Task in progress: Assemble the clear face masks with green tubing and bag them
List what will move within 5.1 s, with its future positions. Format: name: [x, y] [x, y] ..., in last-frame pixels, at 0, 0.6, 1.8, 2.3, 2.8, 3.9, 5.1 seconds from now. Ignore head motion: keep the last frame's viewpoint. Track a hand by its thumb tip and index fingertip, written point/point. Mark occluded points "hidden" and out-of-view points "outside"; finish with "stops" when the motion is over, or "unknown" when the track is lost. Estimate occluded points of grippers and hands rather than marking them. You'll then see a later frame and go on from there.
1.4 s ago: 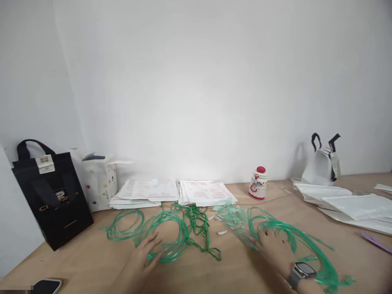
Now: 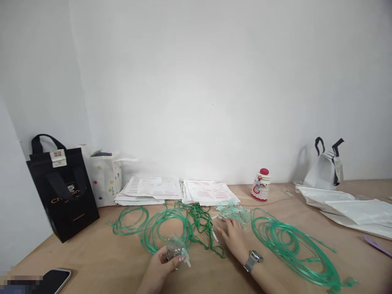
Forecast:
clear plastic face mask: [177, 251] [177, 249] hidden [193, 233] [188, 235] [167, 223] [179, 218]
small metal nose clip: [214, 217] [215, 217] [194, 216] [197, 225] [195, 225] hidden [181, 205]
right hand: [217, 227]/[217, 223] [212, 217]/[213, 222] [202, 210]/[202, 195] [203, 212]/[209, 204] [202, 207]/[199, 197] [184, 215]/[180, 211] [194, 202]/[193, 206]

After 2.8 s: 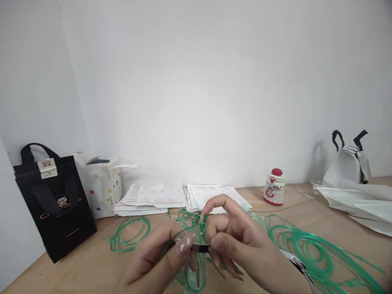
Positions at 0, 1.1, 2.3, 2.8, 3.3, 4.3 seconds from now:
clear plastic face mask: [194, 261] [171, 241] [184, 236] [198, 245] [198, 249] [197, 245]
small metal nose clip: [201, 248] hidden [184, 220] [197, 226] [202, 236] [200, 235]
left hand: [184, 234]/[189, 259] [176, 239]/[176, 250] [176, 214]/[179, 228] [191, 229]/[191, 241] [195, 236]/[182, 249] [195, 235]/[183, 244]
right hand: [210, 232]/[204, 214] [187, 231]/[182, 226] [197, 224]/[197, 227] [206, 212]/[208, 232] [204, 210]/[208, 238] [202, 209]/[203, 235]

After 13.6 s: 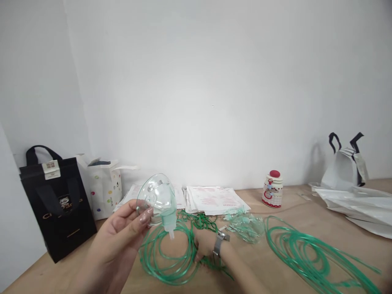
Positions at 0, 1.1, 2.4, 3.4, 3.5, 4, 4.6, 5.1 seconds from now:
clear plastic face mask: [159, 201] [207, 243] [175, 226] [175, 202] [182, 206] [199, 228] [192, 234] [192, 229]
small metal nose clip: hidden [211, 233] [182, 220] hidden hidden hidden hidden [195, 211]
green elastic strap: [211, 263] [209, 211] [214, 218] [210, 237] [209, 237] [219, 222] [206, 275] [208, 222]
left hand: [151, 208]/[150, 204] [203, 247]/[189, 243] [169, 225]/[167, 229] [173, 206]/[173, 197] [180, 214]/[179, 202] [203, 239]/[199, 225] [192, 224]/[193, 228] [183, 219]/[187, 221]
right hand: [182, 232]/[191, 240] [223, 186]/[219, 178] [269, 178]/[266, 162] [208, 201]/[202, 198] [206, 199]/[203, 191] [208, 215]/[209, 205] [198, 219]/[188, 215] [202, 220]/[192, 219]

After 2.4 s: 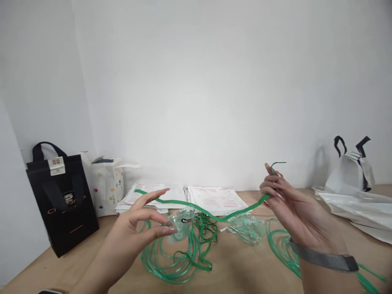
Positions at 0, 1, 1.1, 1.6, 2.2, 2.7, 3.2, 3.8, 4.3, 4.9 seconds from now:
clear plastic face mask: [179, 225] [179, 201] [187, 206] [204, 229] [196, 234] [196, 229] [198, 218] [198, 219] [201, 224] [199, 223]
small metal nose clip: [186, 220] hidden hidden hidden hidden [199, 212] [201, 207] [202, 205] [206, 211] [205, 212]
green elastic strap: [217, 219] [215, 237] [213, 238] [224, 223] [211, 276] [212, 223] [203, 266] [203, 268] [230, 253] [232, 261]
left hand: [173, 225]/[171, 229] [177, 205]/[177, 197] [184, 214]/[183, 202] [208, 239]/[203, 225] [197, 224]/[197, 228] [187, 219]/[191, 221] [193, 229]/[188, 217] [190, 231]/[188, 216] [194, 234]/[190, 221] [191, 232]/[189, 219]
right hand: [274, 180]/[271, 165] [213, 202]/[207, 199] [211, 200]/[208, 191] [212, 215]/[214, 206] [203, 219]/[192, 215] [206, 221]/[197, 219] [208, 234]/[198, 233] [208, 238]/[198, 240] [208, 237]/[198, 233] [210, 239]/[198, 242]

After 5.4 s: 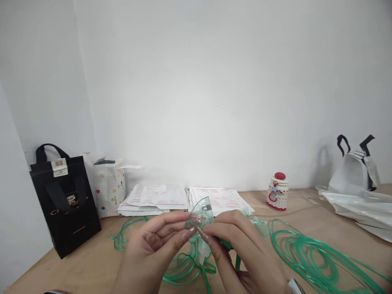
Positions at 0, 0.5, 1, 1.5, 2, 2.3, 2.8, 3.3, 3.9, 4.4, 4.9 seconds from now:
clear plastic face mask: [201, 220] [201, 221] [201, 221] [200, 220] [201, 223] [201, 222] [200, 225] [194, 233] [198, 233] [199, 261] [189, 227]
small metal nose clip: [206, 208] [207, 207] [208, 207] [207, 208] [208, 209] [208, 209] [206, 211] [204, 217] [209, 218] [197, 244] [182, 212]
green elastic strap: [209, 268] [210, 268] [209, 268] [209, 268] [209, 268] [209, 268] [207, 267] [199, 248] [196, 245] [185, 278] [193, 262]
left hand: [194, 228]/[191, 215] [194, 224]/[192, 213] [193, 224]/[192, 214] [192, 226]/[192, 216] [191, 233]/[194, 216] [190, 234]/[195, 218] [188, 220]/[191, 227] [177, 209]/[180, 219] [163, 204]/[163, 208] [199, 238]/[191, 253] [178, 210]/[177, 227]
right hand: [213, 237]/[201, 239] [210, 236]/[198, 239] [209, 236]/[198, 241] [207, 240]/[197, 247] [210, 236]/[205, 252] [209, 231]/[207, 246] [204, 233]/[197, 231] [208, 198]/[207, 220] [217, 202]/[220, 228] [191, 223]/[197, 241] [198, 227]/[181, 208]

